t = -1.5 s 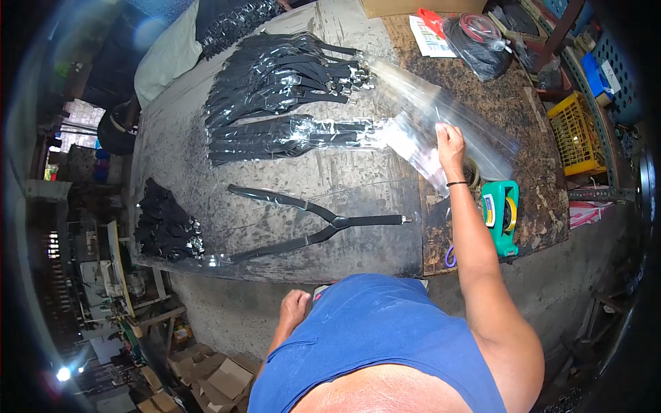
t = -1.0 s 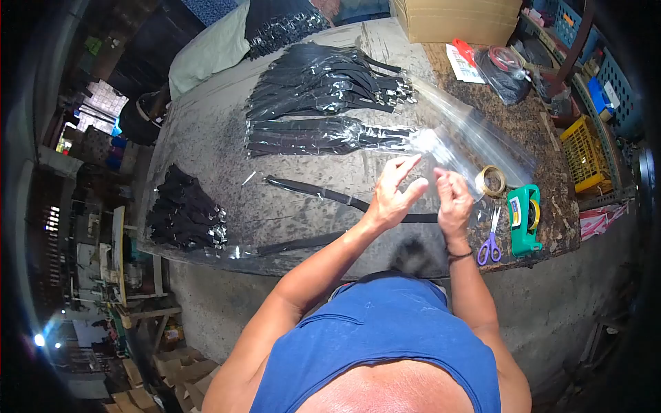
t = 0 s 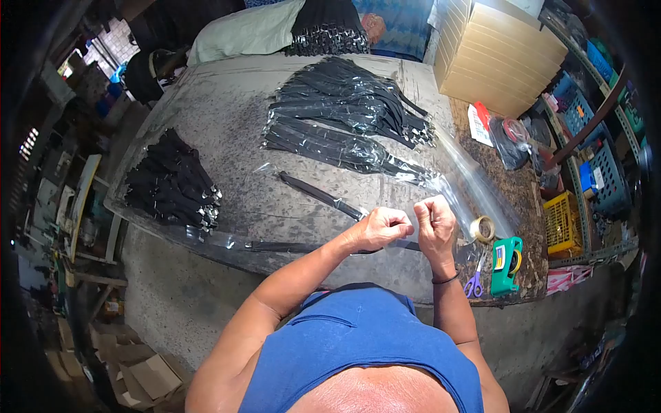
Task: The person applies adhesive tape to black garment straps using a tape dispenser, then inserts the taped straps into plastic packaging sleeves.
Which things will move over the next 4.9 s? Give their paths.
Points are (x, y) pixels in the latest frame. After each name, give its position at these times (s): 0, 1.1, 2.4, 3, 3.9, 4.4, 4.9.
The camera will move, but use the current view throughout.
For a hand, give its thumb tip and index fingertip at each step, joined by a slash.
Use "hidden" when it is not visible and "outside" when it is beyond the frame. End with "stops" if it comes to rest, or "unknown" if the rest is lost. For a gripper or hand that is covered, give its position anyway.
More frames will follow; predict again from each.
clear plastic sleeve: (414, 214) (426, 215) (425, 197) (407, 200) (451, 248) (481, 271) (479, 257)
left hand: (409, 229)/(406, 234) (388, 232)/(385, 232) (420, 181)/(423, 182) (407, 162)/(409, 167) (437, 249)/(430, 248) (435, 259)/(439, 244) (458, 243)/(455, 238)
right hand: (418, 203)/(422, 210) (457, 194)/(453, 204) (435, 211)/(434, 212) (418, 228)/(418, 222) (465, 244)/(462, 246) (497, 267)/(493, 271) (489, 254)/(486, 258)

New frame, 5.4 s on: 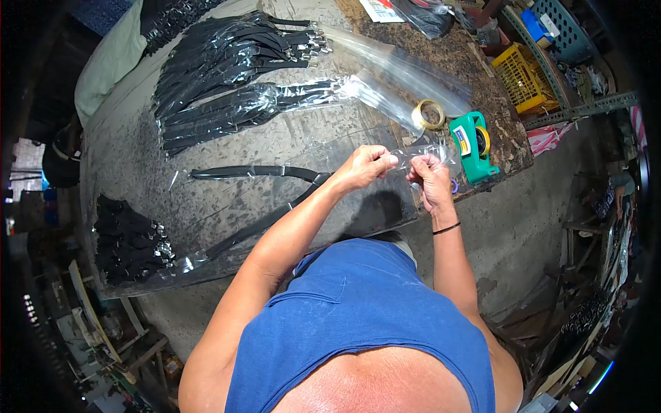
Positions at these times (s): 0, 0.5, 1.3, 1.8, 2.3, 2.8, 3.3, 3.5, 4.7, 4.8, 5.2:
black Y-shaped suspender strap: (319, 179) (319, 179) (317, 180) (288, 177) (285, 178) (295, 177) (298, 177) (297, 178) (303, 182) stops
clear plastic sleeve: (422, 157) (426, 154) (436, 155) (408, 151) (385, 152) (398, 158) (400, 161) (398, 160) (382, 172) stops
left hand: (395, 161)/(390, 166) (399, 163)/(394, 165) (370, 165)/(366, 163) (345, 162)/(346, 164) (343, 163)/(343, 164) (344, 173)/(347, 151) (347, 177)/(348, 177) (347, 176)/(351, 159) (347, 171)/(345, 171) stops
right hand: (414, 158)/(413, 160) (428, 152)/(428, 155) (446, 156)/(443, 161) (412, 150)/(412, 153) (375, 155)/(372, 155) (371, 161)/(370, 160) (372, 164)/(372, 162) (362, 170)/(361, 172) (400, 159)/(399, 162) (401, 159)/(401, 161) (396, 161)/(394, 163)

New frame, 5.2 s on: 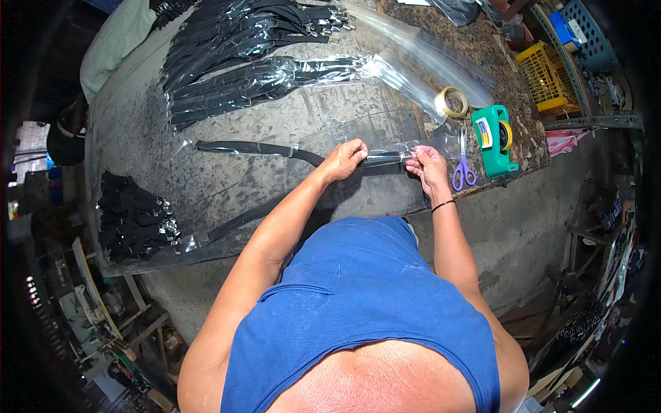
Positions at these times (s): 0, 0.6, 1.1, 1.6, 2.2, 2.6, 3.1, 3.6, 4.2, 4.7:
black Y-shaped suspender strap: (318, 162) (320, 164) (327, 167) (328, 166) (320, 165) (316, 168) (322, 172) (329, 169) stops
clear plastic sleeve: (399, 156) (386, 160) (387, 158) (388, 158) (389, 157) (384, 161) (360, 164) stops
left hand: (365, 153)/(363, 154) (351, 163)/(351, 166) (365, 158)/(362, 164) (367, 161)/(364, 170) (346, 166)/(341, 173) (341, 169)/(335, 177) (316, 177)/(309, 176) (319, 173)/(316, 174) (323, 172)/(319, 174) (323, 172)/(321, 175)
right hand: (417, 147)/(415, 149) (404, 153)/(407, 151) (406, 152)/(407, 149) (411, 151)/(411, 150) (426, 152)/(428, 156) (426, 153)/(430, 155) (364, 154)/(363, 149) (357, 159)/(358, 155) (354, 161)/(355, 157) (351, 161)/(353, 158)

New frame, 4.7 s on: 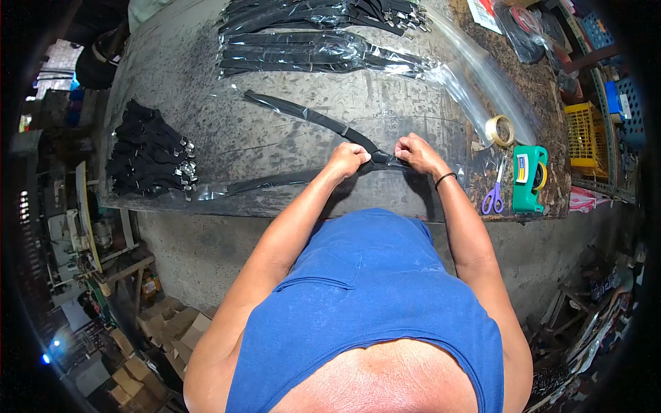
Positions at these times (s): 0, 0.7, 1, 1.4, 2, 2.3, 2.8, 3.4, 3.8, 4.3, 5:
clear plastic sleeve: (407, 163) (410, 164) (414, 165) (425, 169) (410, 165) (412, 167) (416, 169) (415, 169) (415, 170) (418, 166) (425, 169)
left hand: (368, 157)/(365, 160) (374, 159)/(368, 161) (372, 155)/(366, 153) (386, 160)/(372, 156) (373, 156)/(364, 151) (374, 157)/(367, 156) (377, 160)/(370, 161) (374, 159)/(373, 158) (375, 160)/(374, 159) (374, 158)/(370, 151) (388, 183)/(391, 160)
right hand: (398, 155)/(401, 153) (391, 152)/(392, 152) (431, 151)/(429, 148) (467, 186)/(468, 180) (421, 169)/(423, 159) (399, 154)/(399, 149) (397, 155)/(397, 151) (394, 153)/(398, 153) (393, 152)/(396, 153) (402, 150)/(402, 145) unknown

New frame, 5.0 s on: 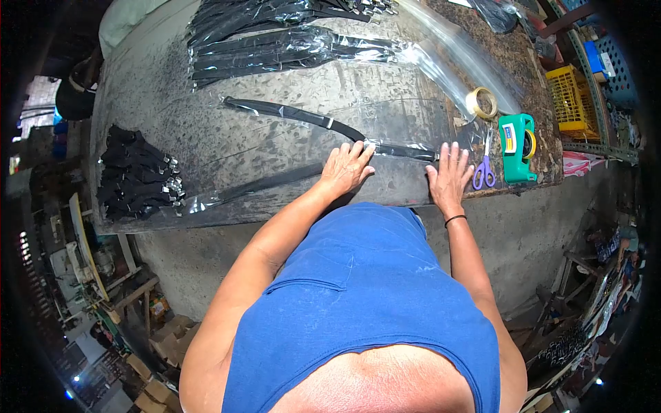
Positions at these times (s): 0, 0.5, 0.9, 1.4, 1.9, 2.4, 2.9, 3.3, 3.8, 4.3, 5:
left hand: (371, 171)/(372, 147) (371, 172)/(372, 146) (287, 170)/(283, 161) (302, 163)/(299, 162) (318, 155)/(313, 154) (332, 149)/(326, 147) (232, 186)/(216, 175) (217, 192)/(203, 183) (315, 154)/(311, 144) (335, 152)/(331, 151) (349, 144)/(343, 144)

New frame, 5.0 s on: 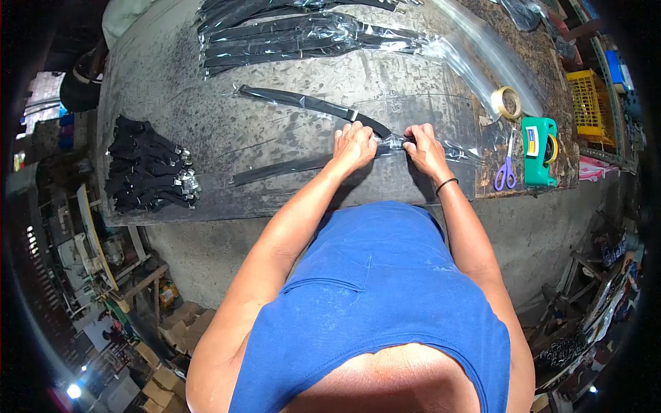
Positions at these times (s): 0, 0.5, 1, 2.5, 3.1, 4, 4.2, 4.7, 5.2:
clear plastic sleeve: hidden hidden (441, 150) (427, 147) (435, 145) stops
left hand: (374, 139)/(368, 139) (380, 139)/(372, 139) (379, 142)/(374, 143) (323, 113)/(323, 108) (348, 120)/(346, 118) (359, 128)/(357, 125) (363, 130)/(362, 128) (361, 135)/(357, 133) (376, 140)/(372, 137)

